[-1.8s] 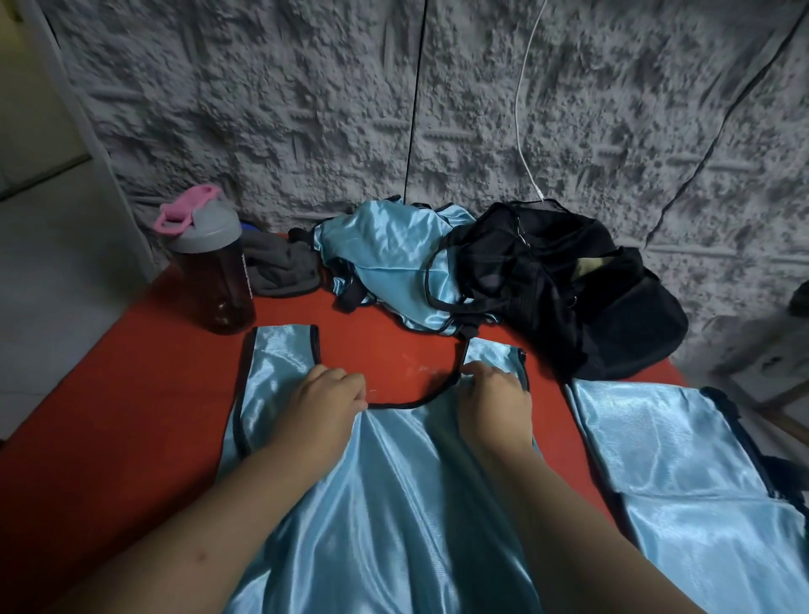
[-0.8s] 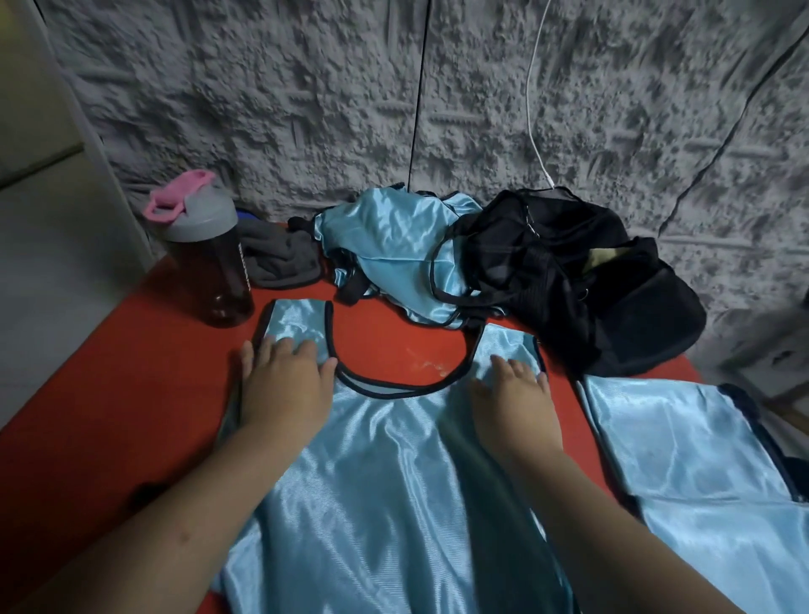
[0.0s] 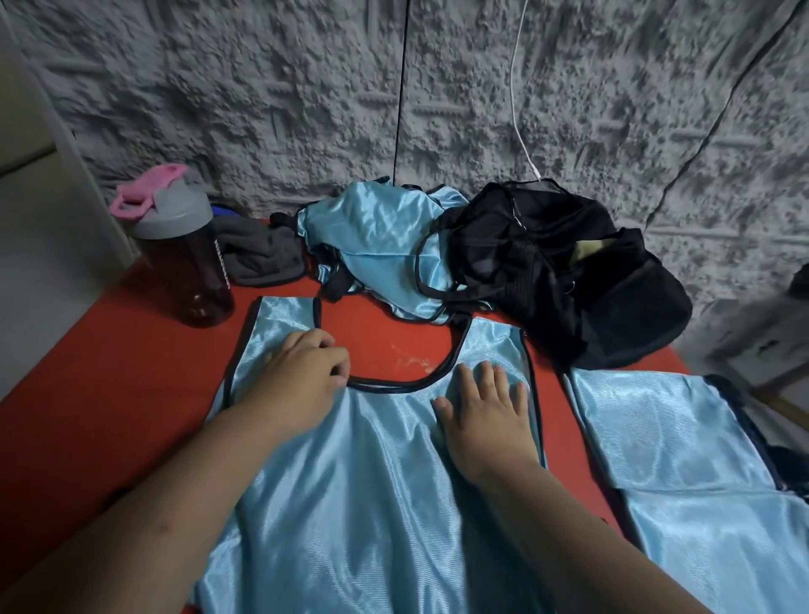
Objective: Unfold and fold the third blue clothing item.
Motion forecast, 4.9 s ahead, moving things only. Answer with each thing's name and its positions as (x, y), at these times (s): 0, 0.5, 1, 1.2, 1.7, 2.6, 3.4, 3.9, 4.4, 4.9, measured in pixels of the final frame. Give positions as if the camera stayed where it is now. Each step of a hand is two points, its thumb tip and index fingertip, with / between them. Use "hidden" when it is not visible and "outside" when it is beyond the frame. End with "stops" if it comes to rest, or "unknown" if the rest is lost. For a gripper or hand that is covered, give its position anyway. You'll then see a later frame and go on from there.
light blue satin vest with black trim: (377, 475) (373, 480) (372, 504) (376, 493) (385, 500) (396, 516) (373, 531) (372, 541) (373, 564) (377, 567)
left hand: (340, 374)/(340, 382) (329, 357)/(333, 336) (293, 459)/(282, 428) (288, 450)/(283, 397) (284, 421)/(281, 372) (275, 503)/(263, 509) (186, 500)/(198, 501) outside (127, 602)/outside outside
right hand: (442, 393)/(464, 359) (446, 386)/(472, 360) (412, 488)/(435, 447) (426, 468)/(452, 414) (450, 444)/(471, 396) (519, 527)/(532, 554) (524, 483)/(526, 450) (528, 605)/outside outside/(553, 603) outside/(567, 613)

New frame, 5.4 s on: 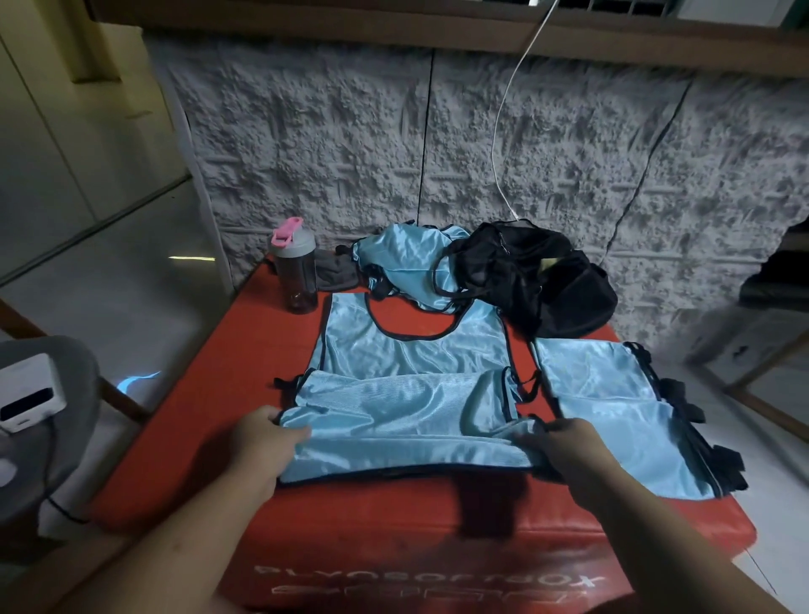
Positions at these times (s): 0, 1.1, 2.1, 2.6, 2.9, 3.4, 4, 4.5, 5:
light blue satin vest with black trim: (412, 395) (413, 385) (409, 385) (409, 384) (410, 380) (413, 388) (418, 375) (421, 408) (425, 420)
left hand: (311, 435)/(299, 425) (294, 405)/(301, 384) (303, 393)/(303, 396) (295, 392)/(291, 409) (294, 391)/(295, 405) (286, 386)/(289, 385) (261, 352)/(268, 340) (230, 366)/(238, 364) (211, 354)/(216, 347)
right hand: (507, 442)/(521, 442) (534, 398)/(523, 407) (515, 411)/(514, 415) (521, 425)/(526, 425) (512, 387)/(525, 410) (531, 392)/(542, 410) (579, 354)/(577, 364) (601, 374)/(629, 393) (652, 382)/(669, 390)

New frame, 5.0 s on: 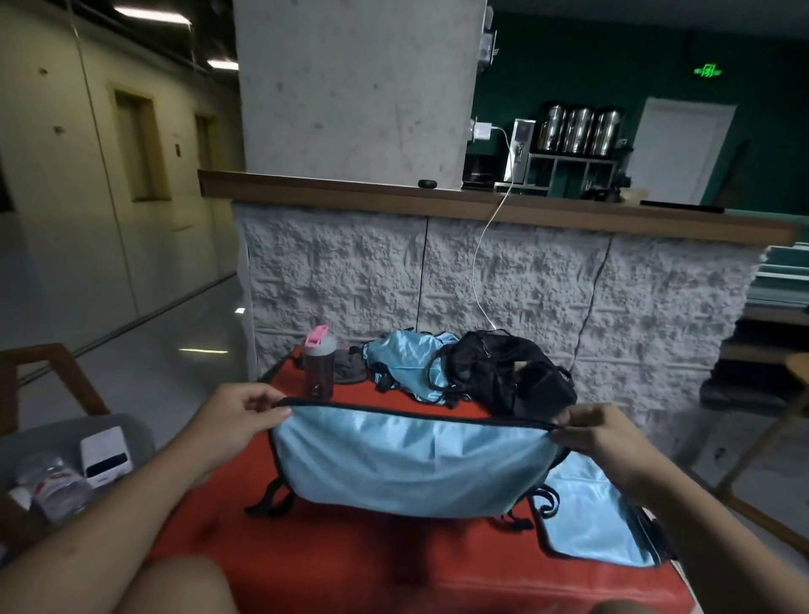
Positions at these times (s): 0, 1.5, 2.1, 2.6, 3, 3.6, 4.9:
light blue satin vest with black trim: (412, 460) (398, 492) (394, 491) (392, 492) (401, 483) (405, 484) (395, 486)
left hand: (288, 414)/(292, 409) (333, 425)/(332, 426) (336, 426)/(341, 418) (332, 424)/(335, 420) (370, 439)/(364, 430) (371, 441)/(355, 427) (325, 422)/(329, 421)
right hand: (551, 441)/(557, 444) (471, 433)/(477, 437) (470, 430)/(472, 423) (473, 437)/(488, 446) (466, 430)/(471, 419) (460, 450)/(473, 433) (484, 437)/(475, 433)

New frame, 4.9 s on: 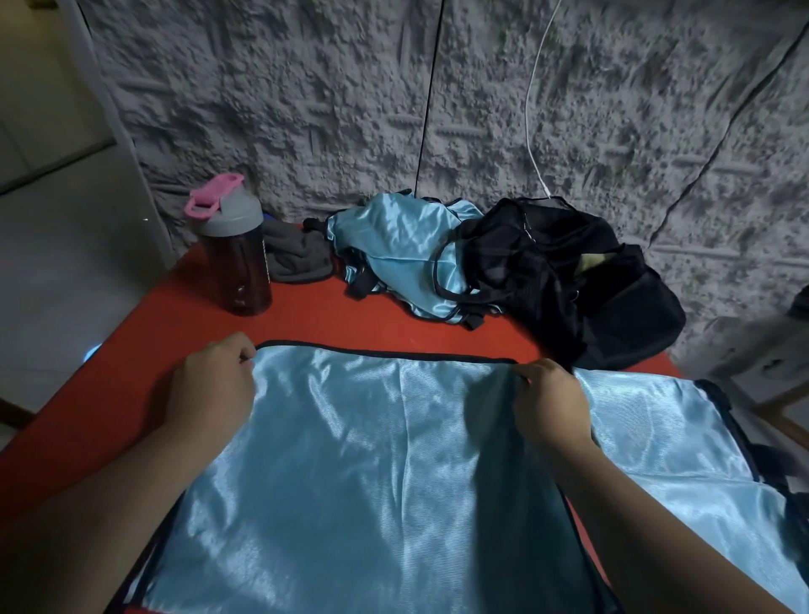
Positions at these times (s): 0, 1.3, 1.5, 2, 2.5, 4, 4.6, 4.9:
left hand: (243, 364)/(250, 361) (297, 387)/(287, 351) (321, 396)/(310, 358) (278, 492)/(264, 443) (254, 493)/(242, 431) (314, 534)/(290, 456) (319, 405)/(311, 361) (320, 400)/(290, 357)
right hand: (531, 390)/(514, 379) (476, 389)/(493, 361) (455, 413)/(464, 370) (495, 536)/(508, 467) (532, 542)/(532, 468) (474, 537)/(504, 480) (470, 414)/(490, 378) (485, 412)/(508, 381)

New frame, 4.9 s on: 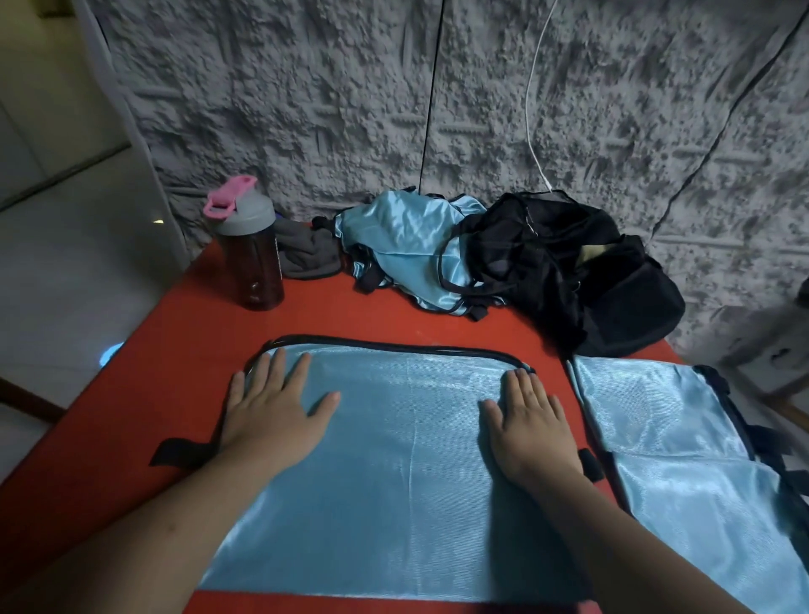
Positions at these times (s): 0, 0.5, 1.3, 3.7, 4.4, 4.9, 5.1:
light blue satin vest with black trim: (392, 466) (385, 465) (389, 466) (455, 439) (468, 464) stops
left hand: (332, 387)/(303, 348) (329, 377)/(317, 344) (227, 527)/(174, 544) (610, 480)/(562, 476) (431, 516)/(428, 458) (461, 480)/(450, 416) (449, 486)/(434, 444)
right hand: (489, 398)/(511, 369) (458, 385)/(474, 353) (300, 414)/(296, 409) (523, 365)/(531, 359) (559, 513)/(550, 446) (484, 510)/(502, 477) (485, 494)/(506, 456)

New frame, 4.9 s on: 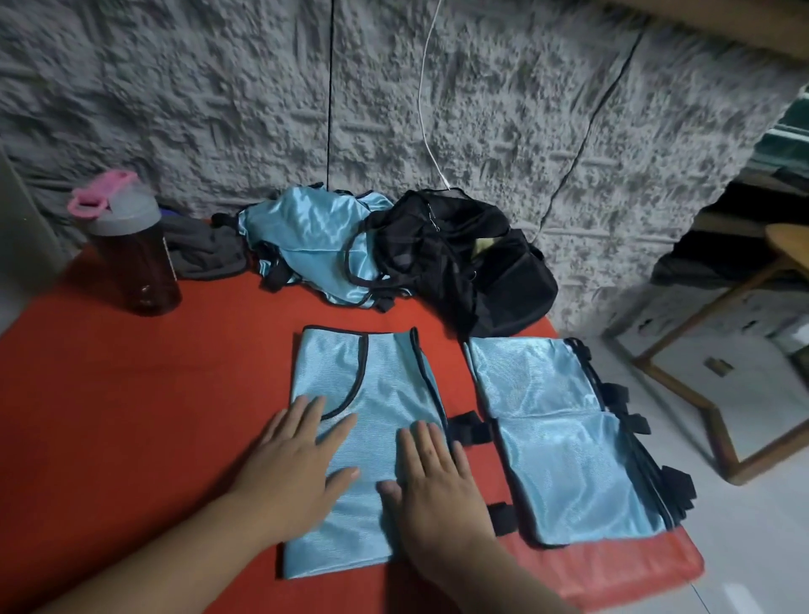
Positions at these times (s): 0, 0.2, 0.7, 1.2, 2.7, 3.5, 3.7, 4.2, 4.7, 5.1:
light blue satin vest with black trim: (369, 446) (369, 445) (373, 446) (370, 441) (377, 444) (362, 438) (353, 475) (358, 479) (362, 446) (357, 450)
left hand: (360, 460)/(354, 404) (353, 468)/(343, 432) (367, 457)/(362, 411) (367, 384)/(356, 351) (310, 546)/(296, 552) (307, 536)/(308, 517) (273, 567)/(287, 571) (283, 470)/(292, 454) (291, 411)/(295, 379) (306, 463)/(313, 378)
right hand: (386, 485)/(406, 453) (383, 470)/(408, 433) (386, 382)/(398, 350) (383, 371)/(399, 339) (443, 565)/(439, 515) (459, 533)/(437, 509) (467, 552)/(453, 545) (447, 451)/(421, 427) (422, 397)/(406, 372) (416, 397)/(404, 373)

